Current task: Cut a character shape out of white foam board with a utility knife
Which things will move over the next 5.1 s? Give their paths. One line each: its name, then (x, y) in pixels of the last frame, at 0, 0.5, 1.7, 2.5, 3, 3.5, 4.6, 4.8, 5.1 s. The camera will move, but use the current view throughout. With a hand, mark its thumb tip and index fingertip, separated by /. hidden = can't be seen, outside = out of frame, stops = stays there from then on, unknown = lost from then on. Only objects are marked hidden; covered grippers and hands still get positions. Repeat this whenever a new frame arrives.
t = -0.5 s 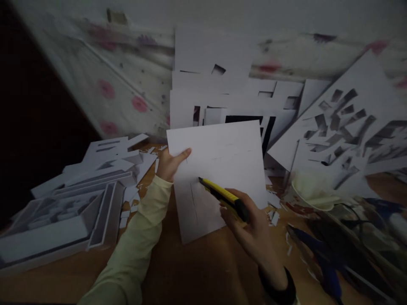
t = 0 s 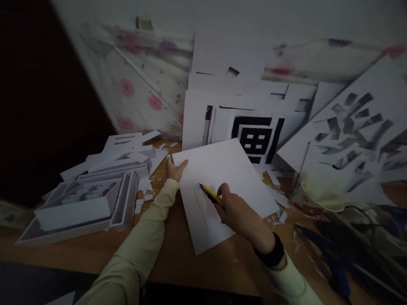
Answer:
white foam board sheet: (219, 186) (223, 209) (227, 219) (230, 215) stops
yellow and black utility knife: (215, 198) (208, 211) (261, 206) (225, 235) (219, 239) (220, 233) (224, 246) (231, 239) (223, 221)
left hand: (186, 161)/(179, 156) (207, 166)/(197, 168) (214, 170)/(204, 172) (213, 168)/(203, 172) (212, 168)/(203, 171) (212, 167)/(203, 172) (210, 166)/(203, 171) stops
right hand: (220, 203)/(216, 195) (217, 215)/(205, 214) (242, 188)/(233, 194) (214, 218)/(211, 216) (208, 221)/(205, 221) (205, 217)/(205, 225) (212, 231)/(209, 244) (219, 228)/(215, 238) (215, 210)/(213, 220)

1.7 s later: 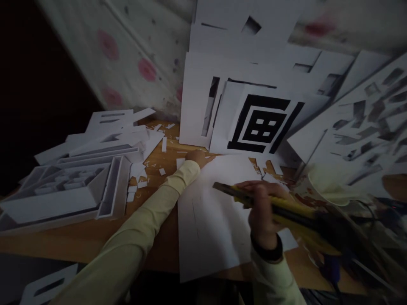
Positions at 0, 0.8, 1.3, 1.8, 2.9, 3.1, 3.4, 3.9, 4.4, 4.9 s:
yellow and black utility knife: (277, 210) (226, 232) (219, 234) (220, 229) (225, 246) (235, 241) (226, 220) (224, 215) (218, 221) (220, 223)
left hand: (216, 157)/(204, 158) (214, 155)/(202, 158) (214, 155)/(202, 157) (213, 154)/(202, 158) (211, 152)/(203, 158) (210, 152)/(203, 158) (209, 152)/(203, 158) stops
right hand: (254, 187)/(240, 190) (215, 212)/(211, 210) (207, 214)/(204, 214) (204, 211)/(204, 219) (213, 229)/(208, 241) (221, 227)/(216, 236) (218, 206)/(214, 217) (214, 202)/(213, 214) (205, 205)/(205, 216) (207, 208)/(209, 220)

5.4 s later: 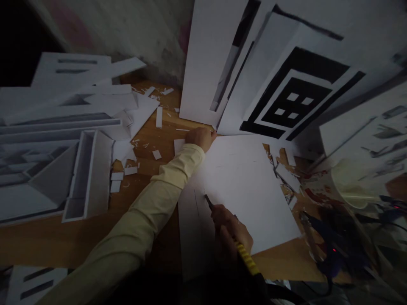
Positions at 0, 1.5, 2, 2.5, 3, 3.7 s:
yellow and black utility knife: (240, 249) outside outside (259, 289) (250, 244) (243, 245)
right hand: (224, 227)/(221, 237) (236, 290)/(225, 282) (235, 288)/(233, 276) unknown

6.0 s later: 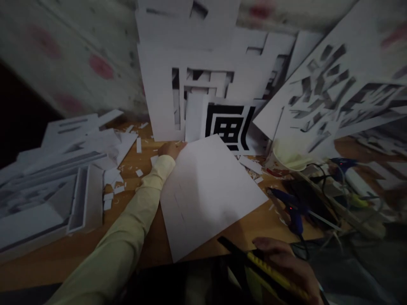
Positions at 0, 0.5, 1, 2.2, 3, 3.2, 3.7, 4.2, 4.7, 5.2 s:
white foam board sheet: (209, 191) (203, 191) (197, 190) (186, 177) (187, 180) (187, 181) (188, 183) stops
yellow and black utility knife: (270, 273) (286, 251) (291, 236) (278, 233) (277, 229) (277, 231) (281, 239) (289, 237) (279, 231) (276, 224)
right hand: (314, 299)/(274, 269) (306, 244)/(279, 237) (298, 231)/(274, 215) (257, 212)/(253, 206) (256, 211)/(250, 203) (257, 215)/(252, 205) (260, 222)/(253, 210) (267, 220)/(264, 212) (258, 211)/(255, 206) (256, 210)/(251, 203)

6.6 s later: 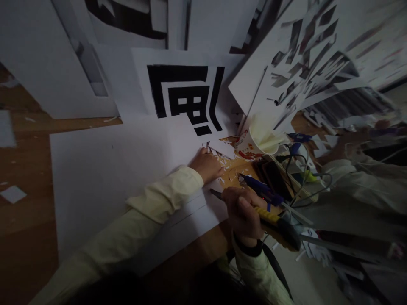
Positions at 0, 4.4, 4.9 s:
white foam board sheet: (137, 188) (148, 228) (144, 230)
yellow and black utility knife: (264, 216) (227, 220) (225, 224)
left hand: (223, 168)/(214, 170) (141, 273)/(144, 257) (77, 284)/(80, 269)
right hand: (239, 199)/(241, 216) (206, 236)/(208, 226) (205, 242)/(206, 226)

